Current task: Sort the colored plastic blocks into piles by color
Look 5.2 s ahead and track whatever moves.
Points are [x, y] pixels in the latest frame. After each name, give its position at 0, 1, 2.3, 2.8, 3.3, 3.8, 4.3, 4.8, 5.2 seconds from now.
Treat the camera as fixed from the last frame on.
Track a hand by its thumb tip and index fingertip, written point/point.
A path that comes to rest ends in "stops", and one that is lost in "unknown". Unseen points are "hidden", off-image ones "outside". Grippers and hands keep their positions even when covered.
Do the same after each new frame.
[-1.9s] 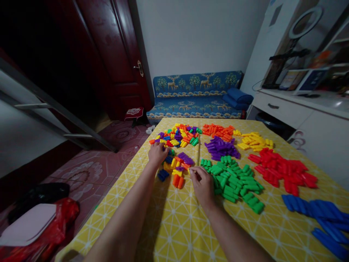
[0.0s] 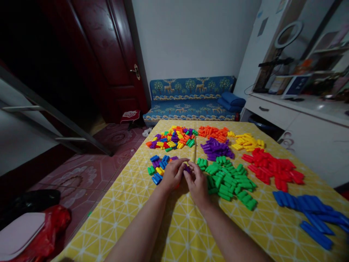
yellow block: hidden hidden hidden hidden hidden hidden [181, 167] [227, 147] [241, 141]
left hand: [184, 163]/[189, 161] [183, 172]/[186, 162] [183, 165]/[186, 165] [166, 157]/[164, 155] [178, 163]/[177, 155] [174, 159]/[177, 155] [178, 160]/[181, 158] [183, 167]/[184, 162] [183, 167]/[185, 163]
right hand: [187, 171]/[187, 163] [221, 144]/[221, 140] [230, 143]/[232, 138] [174, 190]/[172, 167] [183, 176]/[178, 163] [181, 176]/[177, 170] [183, 171]/[181, 162] [227, 150]/[230, 145] [234, 143]/[239, 136]

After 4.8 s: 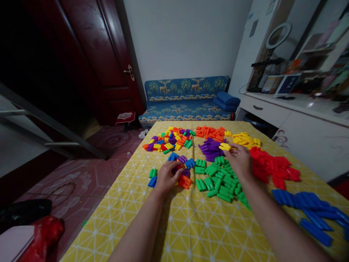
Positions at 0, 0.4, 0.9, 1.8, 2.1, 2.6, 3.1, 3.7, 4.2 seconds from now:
yellow block: [225, 147] [238, 140] hidden hidden hidden hidden hidden hidden hidden
blue block: [189, 164] [189, 164] [186, 164] [284, 203] hidden hidden hidden hidden hidden
purple block: [186, 173] [186, 173] [186, 173] [186, 173] [186, 173] [186, 175] [186, 178] [210, 140] hidden
left hand: [181, 169]/[182, 164] [181, 169]/[183, 165] [180, 169]/[183, 168] [180, 169]/[181, 168] [176, 166]/[179, 163] [178, 166]/[182, 169] [171, 161]/[176, 168] [173, 164]/[176, 162] [174, 166]/[177, 162]
right hand: [225, 150]/[228, 145] [231, 142]/[236, 136] [189, 165]/[183, 163] [269, 196]/[272, 195] [256, 190]/[256, 191] [187, 184]/[181, 168] [180, 179]/[181, 170] [209, 140]/[207, 139] [196, 151]/[191, 149]

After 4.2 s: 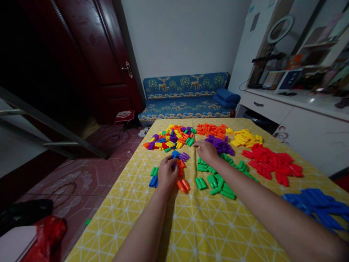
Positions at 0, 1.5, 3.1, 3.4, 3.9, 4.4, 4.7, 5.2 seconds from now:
purple block: [184, 156] hidden [180, 171] [183, 174] [193, 180] [181, 162] [185, 162] [191, 165]
blue block: hidden [172, 159] [281, 187] [284, 189] [291, 195] hidden hidden hidden
blue block: [176, 154] hidden [183, 160] [189, 164] [205, 183] [276, 190] hidden hidden
left hand: [176, 164]/[179, 160] [173, 165]/[170, 152] [183, 163]/[180, 161] [185, 165]/[185, 163] [204, 183]/[202, 180] [168, 153]/[178, 154] [170, 154]/[181, 152] [180, 158]/[191, 154]
right hand: [199, 149]/[194, 147] [174, 162]/[168, 155] [284, 183]/[280, 182] [265, 181]/[257, 178] [206, 187]/[198, 172] [271, 185]/[267, 181] [255, 179]/[250, 173] [194, 167]/[188, 162]

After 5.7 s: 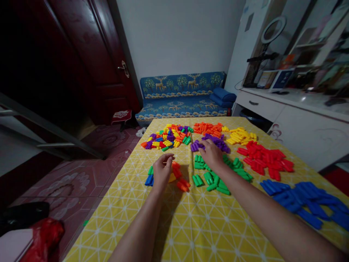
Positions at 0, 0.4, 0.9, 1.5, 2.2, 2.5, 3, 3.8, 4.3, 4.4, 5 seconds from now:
orange block: hidden hidden hidden [177, 167] [183, 173] [184, 172] [187, 169] [190, 168] [208, 128] hidden hidden
orange block: hidden hidden hidden hidden hidden hidden [181, 168] [181, 158] [180, 158] [180, 158] [194, 150]
orange block: [183, 185] [183, 185] [184, 181] [185, 177] [185, 181] [184, 189] stops
left hand: [172, 158]/[174, 156] [170, 160]/[172, 158] [160, 160]/[160, 159] [175, 174]/[181, 162] [178, 180]/[185, 164] [180, 177]/[184, 164] [184, 169]/[183, 168] [181, 159]/[179, 156] [180, 159]/[177, 156] [180, 159]/[178, 156] [180, 161]/[178, 159]
right hand: [200, 149]/[198, 145] [194, 169]/[192, 164] [182, 185]/[174, 165] [183, 180]/[182, 162] [183, 181]/[181, 164] [183, 177]/[180, 166] [185, 174]/[184, 165] [189, 169]/[188, 166] [203, 132]/[204, 124] [199, 135]/[200, 129] [191, 153]/[191, 151]

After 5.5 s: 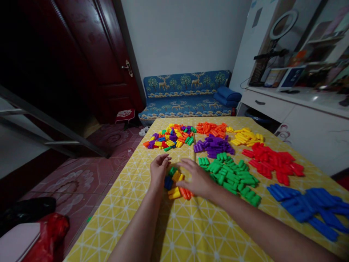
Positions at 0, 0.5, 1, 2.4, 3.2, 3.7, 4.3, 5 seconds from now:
orange block: [186, 192] hidden hidden hidden [186, 177] [186, 177] [186, 176] [196, 176]
blue block: [168, 183] [175, 164] [176, 162] [181, 159] [281, 190] [286, 188] [293, 184] [293, 184]
green block: [172, 172] [179, 156] stops
yellow block: [178, 177] [181, 171] [185, 166] hidden hidden hidden hidden hidden
yellow block: [174, 193] [180, 168] [180, 172] [176, 177] hidden hidden hidden [187, 179]
left hand: [170, 157]/[168, 156] [168, 158]/[166, 156] [175, 169]/[180, 160] [180, 161]/[177, 154] [184, 163]/[185, 162] [182, 162]/[183, 162] [193, 186]/[192, 170] [198, 183]/[201, 171]
right hand: [179, 181]/[177, 163] [178, 166]/[174, 163] [182, 162]/[180, 159] [182, 165]/[178, 154] [275, 184]/[273, 185] [269, 173]/[271, 176] [217, 173]/[213, 172] [197, 180]/[199, 164]

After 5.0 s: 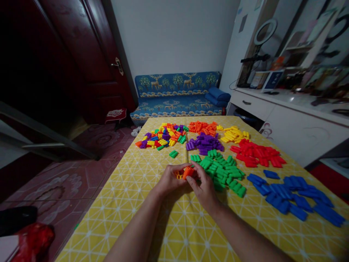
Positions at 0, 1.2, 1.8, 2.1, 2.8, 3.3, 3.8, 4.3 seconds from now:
yellow block: hidden [165, 166] [175, 163] [175, 161] [182, 160] [187, 162] [227, 135] hidden
yellow block: [179, 176] [168, 173] [175, 172] [181, 166] [233, 135] hidden hidden hidden
left hand: [190, 179]/[193, 167] [157, 155]/[166, 155] [161, 155]/[173, 152] [175, 161]/[175, 153] [183, 161]/[181, 156] [186, 164]/[183, 162] [186, 163]/[184, 162] [171, 156]/[171, 157]
right hand: [189, 176]/[191, 161] [189, 169]/[186, 160] [176, 175]/[174, 169] [184, 168]/[181, 165] [230, 131]/[234, 126] [184, 168]/[183, 160] [222, 138]/[225, 133] [180, 167]/[180, 165]

